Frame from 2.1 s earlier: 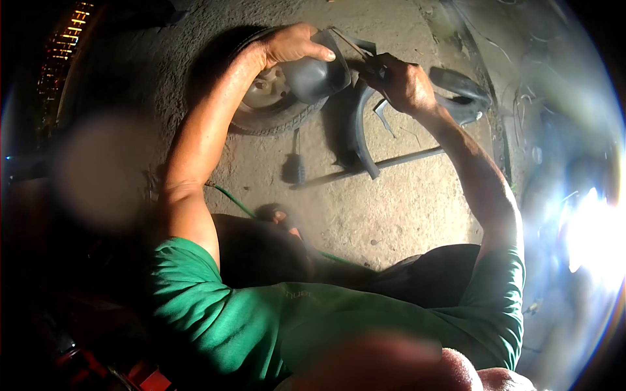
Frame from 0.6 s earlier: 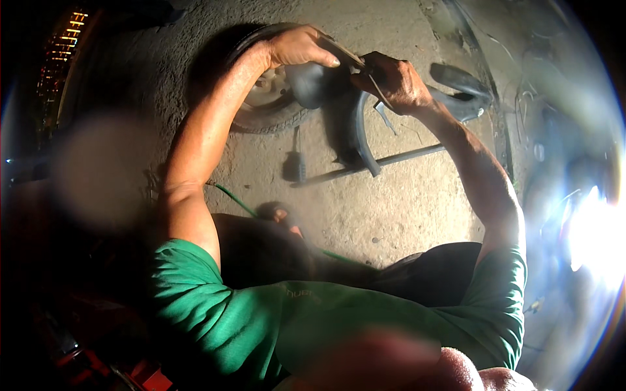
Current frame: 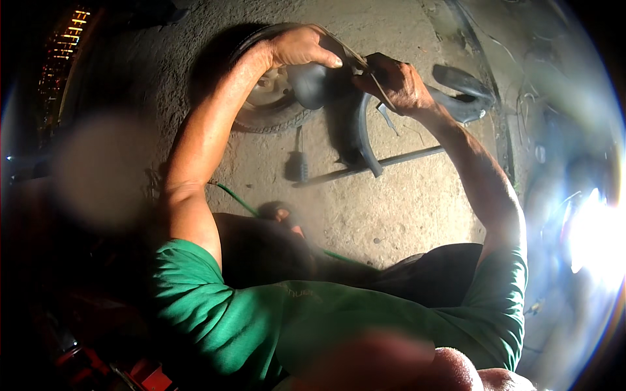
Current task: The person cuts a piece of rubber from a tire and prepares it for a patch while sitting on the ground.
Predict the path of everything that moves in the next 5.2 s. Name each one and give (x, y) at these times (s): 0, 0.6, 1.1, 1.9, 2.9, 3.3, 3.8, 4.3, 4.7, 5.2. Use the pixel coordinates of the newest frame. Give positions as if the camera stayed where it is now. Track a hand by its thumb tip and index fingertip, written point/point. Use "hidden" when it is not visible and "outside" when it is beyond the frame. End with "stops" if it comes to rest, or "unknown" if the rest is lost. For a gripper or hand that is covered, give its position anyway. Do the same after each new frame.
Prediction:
large metal scissors: (368, 70) (405, 50) (406, 45) (428, 63) (435, 51) (419, 64) (412, 84) (467, 98) (456, 83) (455, 22)
black rubber inner tube: (363, 98) (363, 98) (363, 98) (363, 98) (412, 58) (406, 63) (390, 83) (428, 122) (420, 124) (408, 45)
smaller black rubber patch: (317, 76) (340, 42) (352, 38) hidden (320, 136) stops
left hand: (333, 66)/(342, 60) (343, 26)/(343, 21) (342, 22)/(350, 24) (339, 141)/(361, 125) (376, 22)/(388, 36) (387, 49)/(383, 46) (363, 79)/(361, 76) (385, 170)/(396, 163) (358, 118)/(359, 120) outside/(408, 1)
right hand: (358, 80)/(363, 66) (396, 73)/(391, 51) (387, 66)/(380, 45) (410, 65)/(403, 51) (419, 57)/(419, 46) (402, 67)/(404, 59) (402, 97)/(393, 82) (458, 105)/(459, 95) (450, 70)/(444, 73) (473, 14)/(439, 1)

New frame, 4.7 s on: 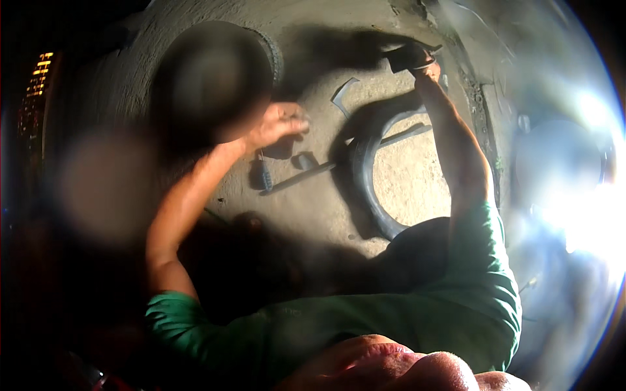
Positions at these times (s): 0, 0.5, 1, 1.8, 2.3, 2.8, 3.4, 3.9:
large metal scissors: (424, 61) outside (394, 27) (391, 48) (328, 78) (332, 69) (328, 64) (332, 55)
black rubber inner tube: (383, 113) (287, 68) (292, 41) (253, 53) (240, 71) (241, 68) (237, 74) (239, 79)
left hand: (304, 125)/(308, 124) outside outside outside outside outside outside outside
right hand: (416, 48)/(410, 51) outside (369, 50)/(369, 38) (385, 70)/(365, 55) (324, 114)/(312, 77) (322, 92)/(318, 62) (313, 83)/(314, 63) (318, 73)/(326, 69)

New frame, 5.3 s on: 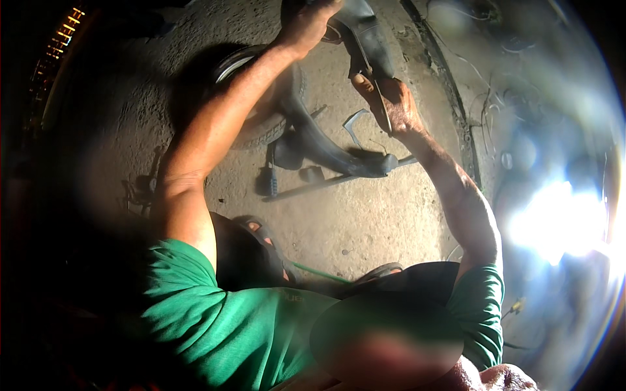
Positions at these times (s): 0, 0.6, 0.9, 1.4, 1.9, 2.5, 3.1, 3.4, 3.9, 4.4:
large metal scissors: (372, 75) (375, 73) (376, 74) (371, 74) (376, 67) (377, 68) (378, 69) (391, 63) (415, 56) (420, 56)
black rubber inner tube: (290, 86) (290, 87) (290, 86) (292, 86) (303, 105) (295, 99) (306, 113) (306, 116) (301, 105) (301, 112)
left hand: outside (348, 0)/(356, 12) (343, 0)/(351, 17) outside (362, 41)/(355, 22) (338, 39)/(346, 25) (361, 51)/(360, 50) (366, 69)/(374, 64) (344, 18)/(355, 24) (349, 23)/(362, 8)
right hand: (353, 80)/(364, 84) (355, 72)/(360, 70) (358, 76)/(361, 63) (362, 72)/(352, 88) (379, 55)/(350, 71) (379, 63)/(358, 79) (385, 61)/(356, 73) (386, 59)/(376, 63) (406, 54)/(399, 59) (400, 57)/(399, 54)

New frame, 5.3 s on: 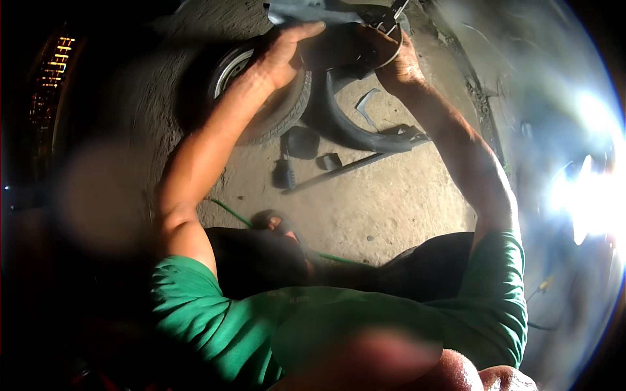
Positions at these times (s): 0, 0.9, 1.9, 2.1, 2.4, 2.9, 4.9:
large metal scissors: (389, 22) (361, 65) (353, 58) (354, 59) (355, 60) (359, 57) (396, 35)
black rubber inner tube: (323, 92) (318, 82) (305, 91) (305, 92) (307, 93) (310, 95) (323, 102)
larger black rubber patch: hidden hidden (296, 56) (296, 58) (295, 61) (296, 59) (336, 31)
left hand: (316, 29)/(328, 25) (288, 7)/(300, 4) (318, 33)/(333, 24) (320, 35)/(334, 19) (314, 44)/(320, 45) (319, 41)/(325, 38) (331, 24)/(335, 19)
right hand: (364, 31)/(360, 22) (356, 84)/(354, 77) (342, 67)/(346, 76) (345, 69)/(348, 74) (342, 72)/(349, 72) (342, 64)/(353, 75) (380, 55)/(369, 35)

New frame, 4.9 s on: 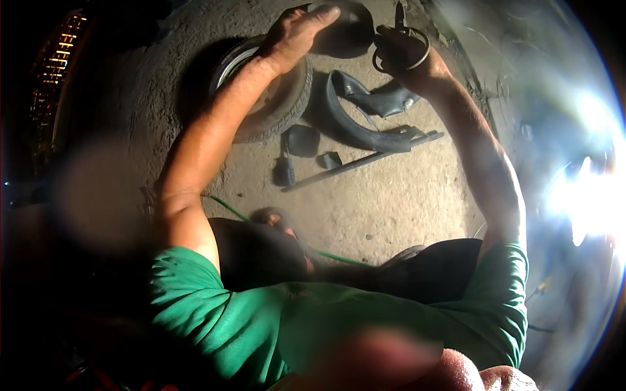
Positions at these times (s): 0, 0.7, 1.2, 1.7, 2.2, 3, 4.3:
large metal scissors: (400, 35) (371, 106) (356, 109) (354, 110) (353, 108) (357, 111) (356, 121)
larger black rubber patch: (340, 29) (302, 116) (307, 122) (306, 124) (303, 120) (303, 123) (305, 137)
left hand: (336, 22)/(340, 18) (308, 94)/(306, 92) (316, 103)/(324, 95) (316, 106)/(320, 102) (312, 100)/(323, 98) (311, 103)/(321, 104) (314, 120)/(315, 109)
right hand: (383, 55)/(373, 35) (368, 128)/(370, 104) (357, 133)/(358, 107) (356, 134)/(358, 111) (357, 132)/(361, 107) (363, 134)/(366, 114) (363, 142)/(365, 119)

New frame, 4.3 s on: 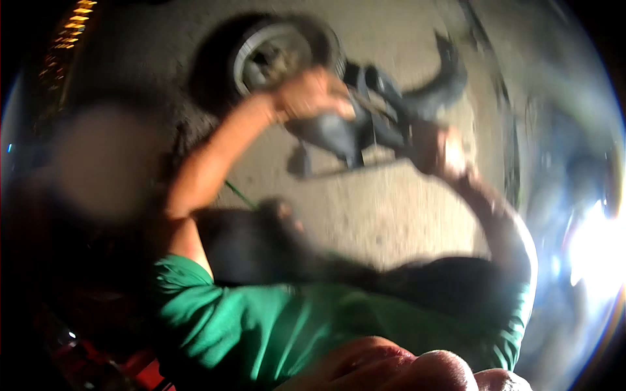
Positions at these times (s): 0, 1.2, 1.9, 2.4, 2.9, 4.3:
large metal scissors: (391, 121) (400, 102) (444, 100) (425, 99) (435, 97) (412, 107)
larger black rubber patch: (335, 129) (351, 134) (381, 103) (364, 96) (382, 117) (368, 98)
left hand: (348, 112)/(349, 100) (371, 120)/(372, 121) (366, 83)/(372, 77) (350, 84)/(360, 77) (363, 117)/(362, 97) (344, 78)/(348, 69)
right hand: (396, 145)/(401, 121) (385, 129)/(389, 104) (413, 110)/(414, 95) (407, 117)/(408, 102) (409, 120)/(410, 97) (403, 130)/(411, 109)

